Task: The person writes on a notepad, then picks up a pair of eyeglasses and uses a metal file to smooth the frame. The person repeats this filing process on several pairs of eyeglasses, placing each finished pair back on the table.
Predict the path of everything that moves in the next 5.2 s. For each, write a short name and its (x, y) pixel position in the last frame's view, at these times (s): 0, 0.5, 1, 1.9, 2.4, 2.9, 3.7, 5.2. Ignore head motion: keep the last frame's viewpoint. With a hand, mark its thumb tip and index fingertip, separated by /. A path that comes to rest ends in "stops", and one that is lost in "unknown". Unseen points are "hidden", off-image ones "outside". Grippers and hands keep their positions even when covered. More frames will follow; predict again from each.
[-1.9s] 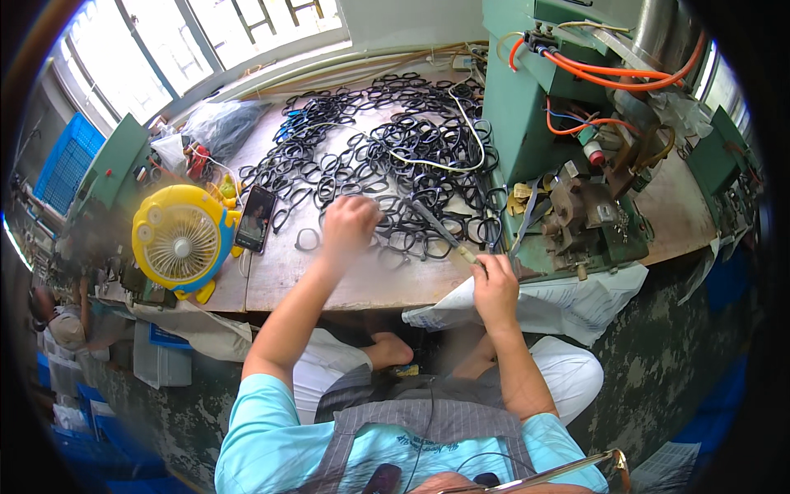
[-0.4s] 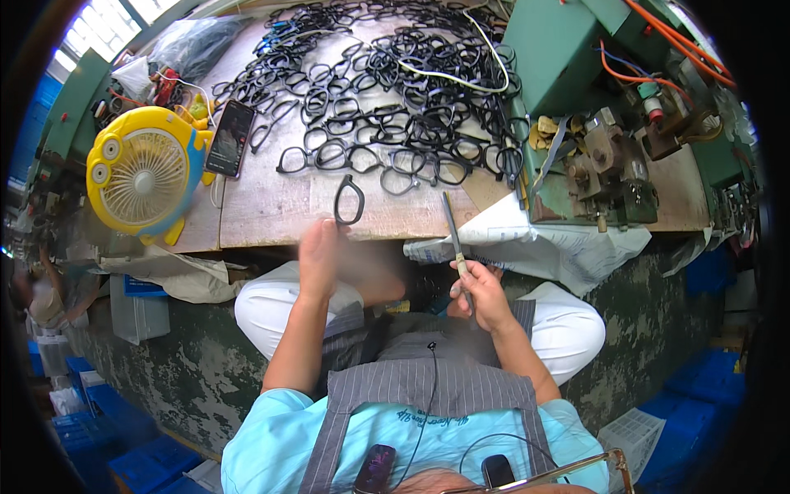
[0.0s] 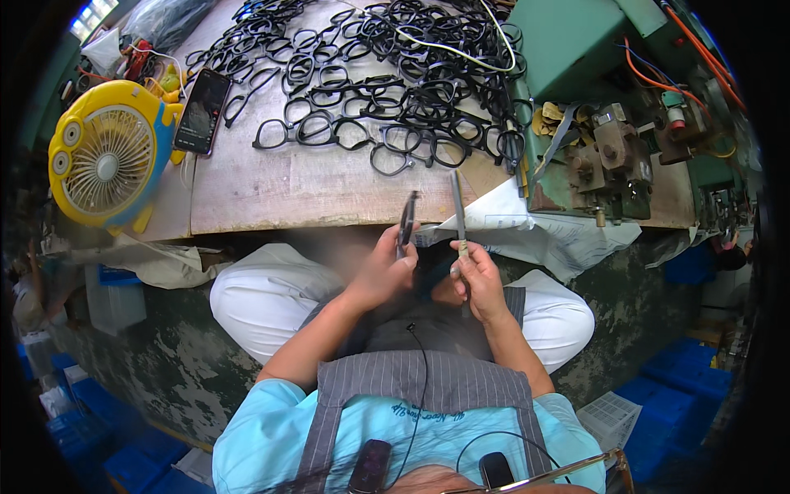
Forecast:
metal hand file: (462, 232) (491, 248) (493, 252) (484, 234) (474, 219) (458, 236) (532, 255) (443, 268)
black eyeglass frame: (406, 225) (418, 234) (415, 256) (366, 233) (372, 221) (387, 228) (357, 254) (432, 235)
white printed sheet: (518, 227) (518, 227) (518, 227) (484, 224) (492, 218) (503, 217) stops
left hand: (412, 261)/(413, 231) (410, 254)/(400, 232) (412, 261)/(399, 252) (377, 245)/(368, 237) (381, 252)/(371, 235) (396, 256)/(387, 244) (388, 264)/(376, 245) (416, 251)/(417, 241)
right hand: (462, 256)/(453, 246) (468, 266)/(473, 254) (492, 260)/(491, 252) (396, 293)/(391, 286) (476, 234)/(466, 214) (458, 230)/(450, 218) (498, 256)/(500, 251) (464, 282)/(439, 276)

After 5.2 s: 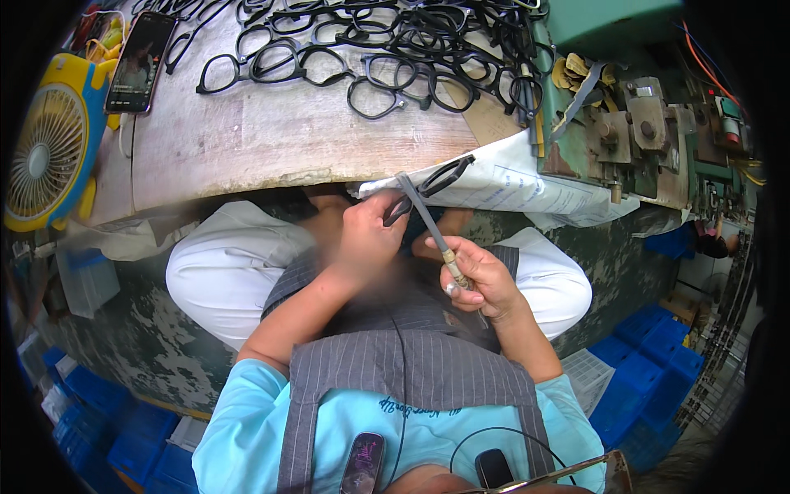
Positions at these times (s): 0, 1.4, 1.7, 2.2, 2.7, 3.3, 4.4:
metal hand file: (436, 235) (429, 221) (427, 231) (422, 223) (414, 199) (421, 228) (421, 221)
right hand: (461, 253)/(431, 243) (447, 266)/(437, 226) (448, 276)/(437, 236) (446, 268)/(430, 228) (443, 263)/(427, 220) (447, 270)/(428, 229) (442, 263)/(424, 223)

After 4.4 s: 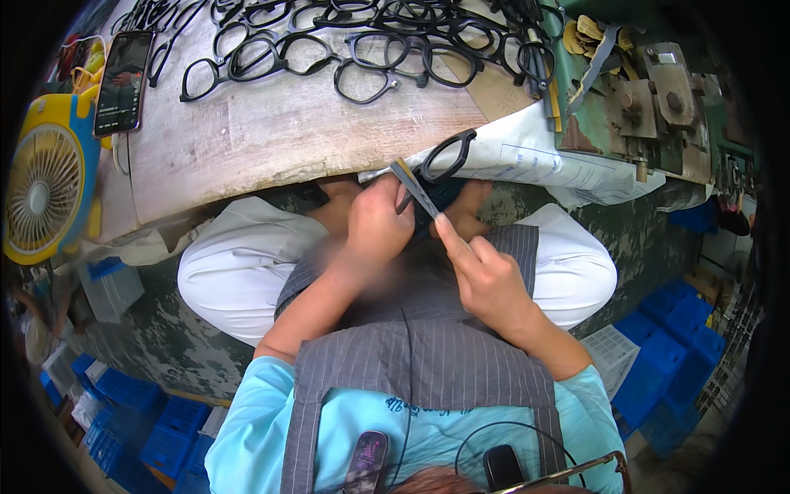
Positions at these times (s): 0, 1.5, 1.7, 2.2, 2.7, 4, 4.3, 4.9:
metal hand file: (431, 207) (429, 206) (417, 185) (430, 207) (427, 206) (412, 176) (419, 197) (423, 192)
right hand: (456, 250)/(433, 211) (459, 257)/(432, 213) (459, 249)/(432, 205) (459, 254)/(433, 214) (461, 258)/(432, 217) (448, 239)/(425, 196) (452, 251)/(429, 209) (455, 252)/(433, 208)

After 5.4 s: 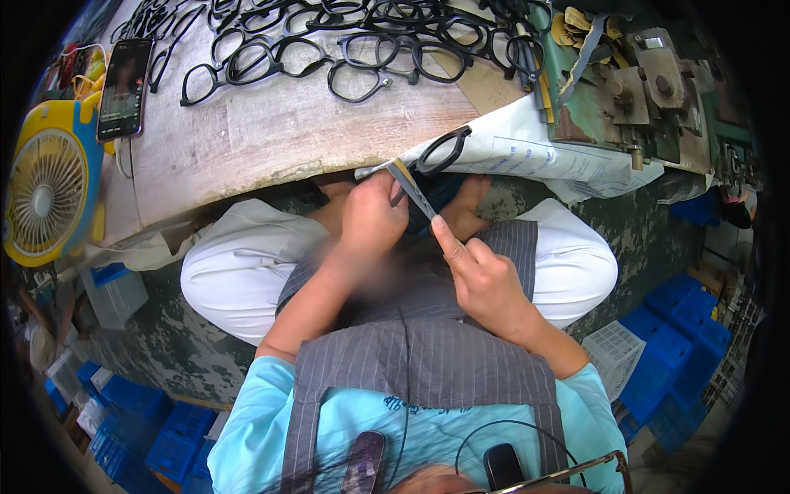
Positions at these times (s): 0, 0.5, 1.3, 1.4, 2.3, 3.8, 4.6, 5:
metal hand file: (428, 211) (422, 199) (419, 197) (411, 175) (404, 164) (463, 217) (440, 211) (441, 215)
left hand: (398, 187)/(397, 181) (399, 188)/(397, 180) (402, 185)/(398, 181) (400, 187)/(397, 184) (402, 183)/(401, 185) (409, 178)/(412, 191) (402, 184)/(406, 176) (407, 179)/(402, 180)
right hand: (454, 257)/(431, 216) (452, 249)/(425, 207) (450, 247)/(426, 206) (448, 234)/(422, 191) (440, 221)/(418, 181) (483, 247)/(460, 213) (468, 264)/(448, 227) (467, 266)/(448, 228)

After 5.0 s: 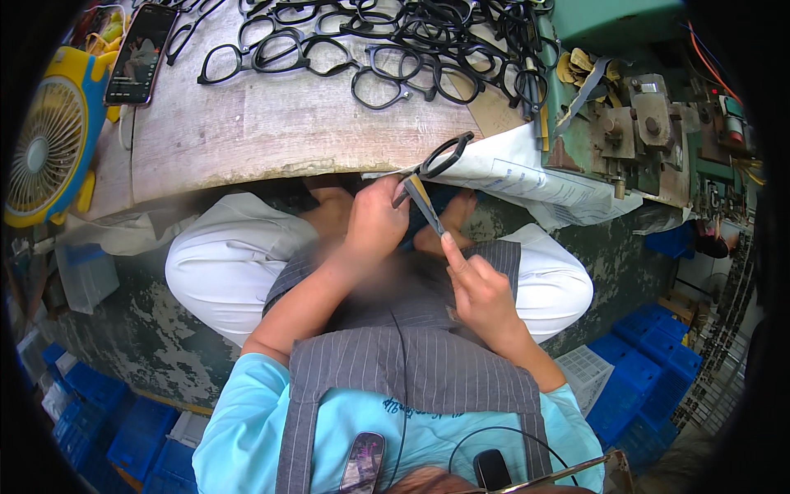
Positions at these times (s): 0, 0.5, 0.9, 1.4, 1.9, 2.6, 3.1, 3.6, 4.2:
metal hand file: (437, 226) (440, 231) (434, 219) (435, 222) (443, 229) (435, 217) (437, 228) (428, 203) (437, 224)
right hand: (456, 277)/(444, 239) (455, 275)/(443, 236) (454, 266)/(442, 227) (456, 276)/(445, 238) (454, 274)/(447, 234) (453, 270)/(442, 232) (449, 269)/(437, 230) (450, 261)/(437, 222) (453, 269)/(439, 228)

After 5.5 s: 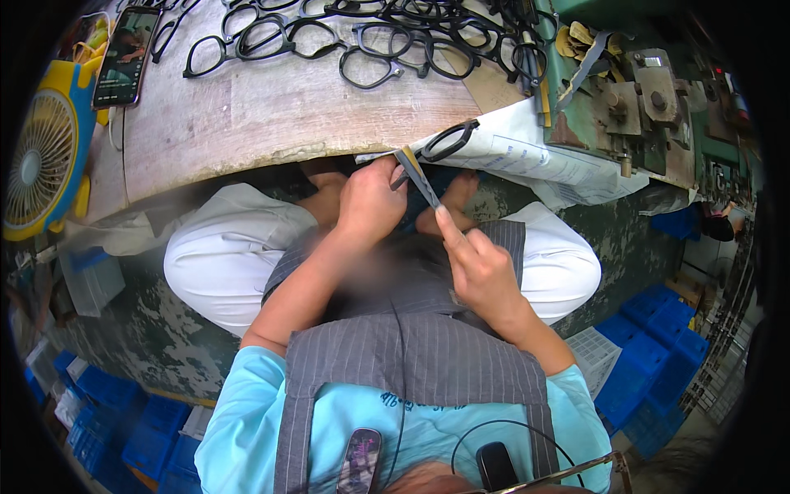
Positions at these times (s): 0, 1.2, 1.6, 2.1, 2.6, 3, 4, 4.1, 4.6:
metal hand file: (432, 199) (425, 186) (436, 227) (441, 217) (441, 219) (439, 217) (424, 242) (433, 233) (435, 217)
right hand: (452, 243)/(435, 204) (451, 234)/(430, 196) (451, 271)/(444, 233) (450, 253)/(446, 214) (453, 251)/(442, 215) (448, 247)/(443, 206) (439, 267)/(433, 224) (445, 270)/(441, 227) (444, 248)/(440, 203)

